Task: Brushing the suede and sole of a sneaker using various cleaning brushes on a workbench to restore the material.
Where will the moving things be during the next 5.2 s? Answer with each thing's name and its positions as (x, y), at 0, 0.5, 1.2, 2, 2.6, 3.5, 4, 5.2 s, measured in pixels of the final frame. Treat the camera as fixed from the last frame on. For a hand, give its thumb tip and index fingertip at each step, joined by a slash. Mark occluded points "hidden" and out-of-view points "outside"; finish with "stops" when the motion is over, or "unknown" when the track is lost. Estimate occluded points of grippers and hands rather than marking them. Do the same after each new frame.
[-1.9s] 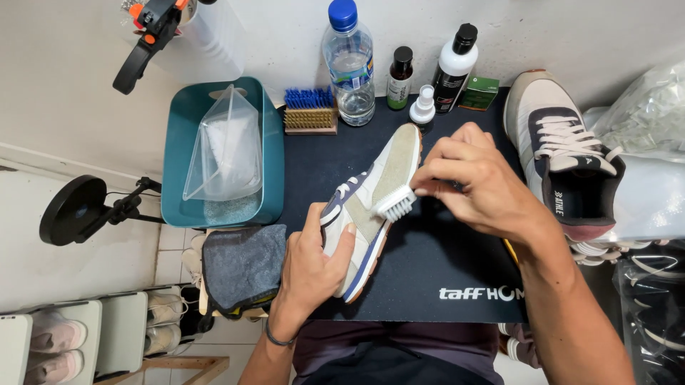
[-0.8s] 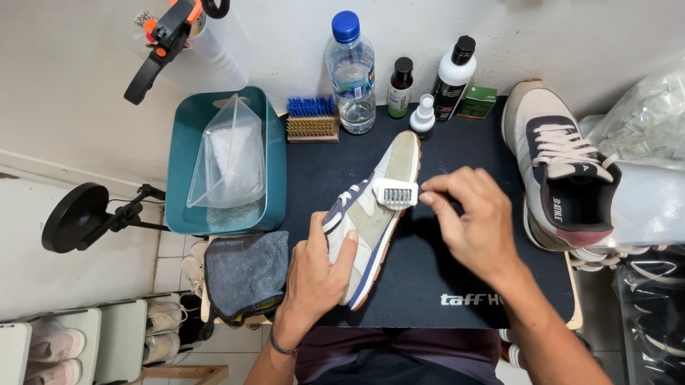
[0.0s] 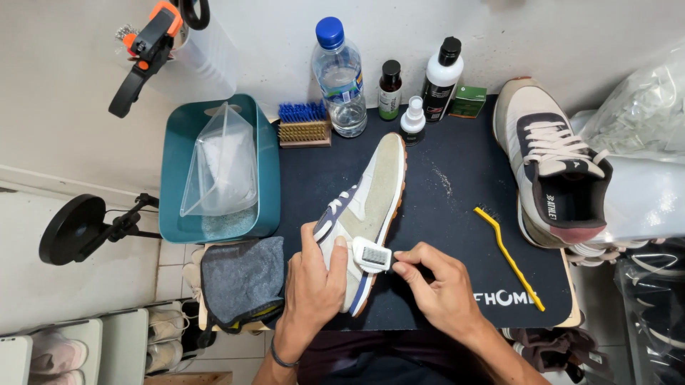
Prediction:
white suede brush with black handle: (383, 259) (384, 258) (406, 232) (393, 236) (387, 245) (406, 206) (407, 206) (398, 204)
right hand: (399, 264)/(398, 264) (396, 267)/(394, 267) (423, 249)/(420, 236) (405, 260)/(402, 247) (396, 272)/(395, 262) (413, 235)/(415, 219) (422, 230)/(422, 214) (411, 227)/(411, 212)

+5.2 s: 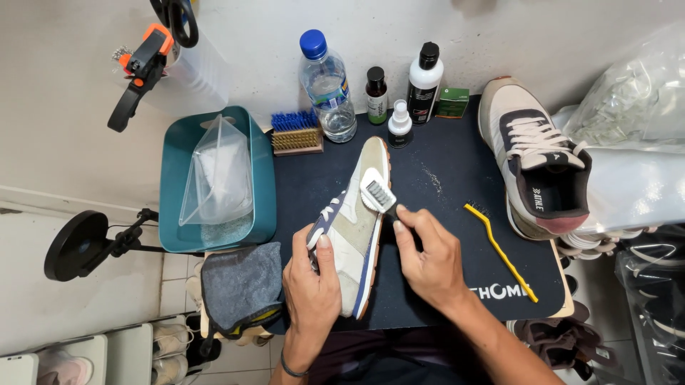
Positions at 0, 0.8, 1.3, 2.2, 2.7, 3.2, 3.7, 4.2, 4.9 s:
white suede brush with black handle: (386, 204) (383, 245) (393, 203) (385, 264) (375, 263) (376, 253) (380, 244) (382, 223) (384, 254)
right hand: (399, 226)/(399, 211) (392, 270)/(391, 255) (403, 226)/(402, 219) (400, 282)/(400, 267) (380, 288)/(384, 274) (382, 277)/(384, 265) (390, 266)/(388, 254) (393, 247)/(391, 237) (394, 276)/(393, 262)

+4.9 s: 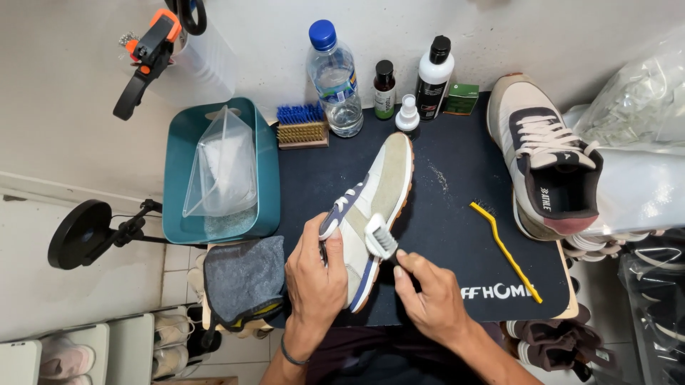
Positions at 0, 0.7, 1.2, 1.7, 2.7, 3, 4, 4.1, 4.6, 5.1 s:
white, beige and navy sneaker: (368, 219) (367, 220) (374, 221) (374, 223) (373, 225) (372, 225) (356, 220) (355, 218) (360, 218) (367, 199)
white suede brush with black handle: (389, 249) (379, 268) (379, 253) (373, 236) (406, 274) (379, 241) (441, 227) (440, 222) (429, 243) (510, 257)
left hand: (332, 232)/(328, 216) (329, 235)/(331, 221) (340, 235)/(343, 217) (336, 234)/(343, 224) (335, 235)/(343, 226) (338, 237)/(344, 225) (314, 236)/(294, 267) (319, 235)/(293, 270) (349, 250)/(344, 269) (368, 234)/(355, 267)
right hand: (398, 272)/(398, 258) (403, 287)/(401, 273) (400, 273)/(398, 259) (386, 251)/(385, 236) (421, 278)/(419, 265) (391, 253)/(389, 236) (446, 253)/(444, 252) (444, 252)/(444, 251) (442, 277)/(439, 261) (472, 257)/(474, 244)

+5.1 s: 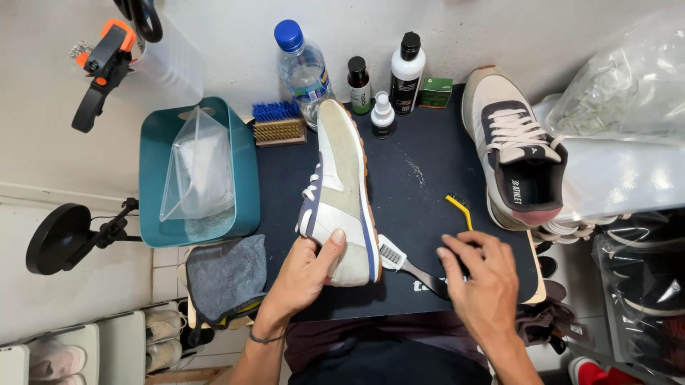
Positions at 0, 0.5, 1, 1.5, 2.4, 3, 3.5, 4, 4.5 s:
white, beige and navy sneaker: (340, 199) (356, 203) (357, 172) (345, 173) (332, 176) (334, 169) (331, 176) (326, 182) (331, 179)
thin yellow wire brush: (467, 217) (473, 241) (471, 190) (456, 190) (434, 186) (463, 193) (453, 199) (451, 192) (448, 179)
left hand: (342, 233)/(331, 266) (366, 259)/(379, 246) (426, 241)/(422, 198) (410, 236)/(406, 199) (397, 230)/(397, 200) (394, 228)/(391, 198) (394, 228)/(391, 195) (386, 237)/(376, 212) (389, 237)/(384, 202)
right hand: (443, 250)/(445, 238) (474, 247)/(469, 235) (458, 198)/(451, 185) (446, 207)/(437, 192) (431, 203)/(422, 188) (461, 207)/(451, 193) (443, 214)/(434, 198) (446, 206)/(436, 192) (442, 194)/(434, 181)

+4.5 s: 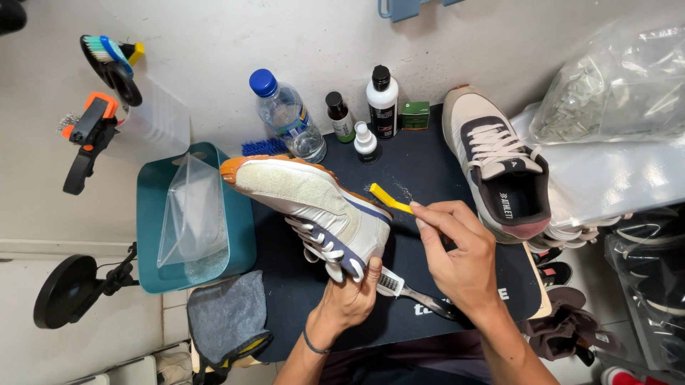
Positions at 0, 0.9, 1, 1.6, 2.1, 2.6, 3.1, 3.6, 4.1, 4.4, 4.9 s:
white, beige and navy sneaker: (317, 212) (318, 208) (317, 207) (311, 214) (301, 211) (308, 212) (312, 213) (313, 211) (312, 211) (306, 211) (295, 214)
thin yellow wire brush: (413, 211) (404, 220) (419, 226) (388, 222) (392, 222) (386, 212) (380, 221) (394, 236) (396, 228) (410, 242) (400, 257)
left hand: (379, 264)/(370, 230) (379, 261)/(367, 238) (374, 261)/(364, 235) (373, 269)/(362, 239) (359, 268)/(344, 246) (364, 274)/(347, 244) (367, 276)/(353, 249) (368, 275)/(359, 239) (361, 279)/(350, 241) (356, 275)/(353, 239) (350, 274)/(351, 267)
right hand: (423, 218)/(412, 206) (415, 233)/(404, 219) (431, 234)/(422, 225) (403, 231)/(389, 218) (408, 230)/(396, 218) (411, 222)/(396, 205) (403, 230)/(387, 211) (414, 247)/(397, 229) (422, 242)/(405, 217) (436, 255)/(417, 234) (420, 264)/(403, 247)

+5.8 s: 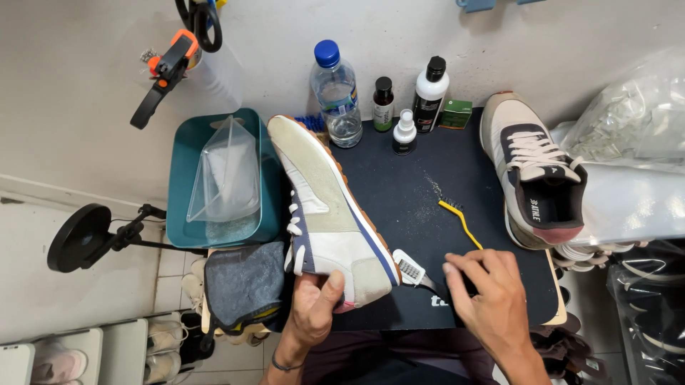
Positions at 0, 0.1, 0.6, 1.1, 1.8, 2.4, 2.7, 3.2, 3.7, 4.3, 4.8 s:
white, beige and navy sneaker: (330, 219) (329, 220) (336, 245) (339, 252) (345, 247) (351, 245) (353, 248) stops
white suede brush with black handle: (421, 277) (421, 276) (437, 262) (397, 229) (393, 221) (401, 198) (391, 240) (402, 225) (402, 172) (384, 276) (405, 191)
left hand: (339, 275)/(336, 238) (344, 275)/(345, 250) (325, 284)/(337, 256) (329, 292)/(339, 276) (331, 262)/(315, 285) (333, 263)/(317, 284) (335, 263)/(311, 284) (338, 264)/(316, 286) (339, 266)/(319, 287) (341, 266)/(321, 289) (341, 269)/(337, 290)
right hand: (448, 266)/(447, 259) (424, 283)/(433, 267) (444, 266)/(442, 263) (406, 233)/(400, 238) (402, 231)/(399, 223) (414, 210)/(407, 201) (409, 247)/(401, 240) (412, 238)/(409, 229) (418, 181)/(411, 168) (399, 282)/(394, 271) (420, 205)/(417, 195)

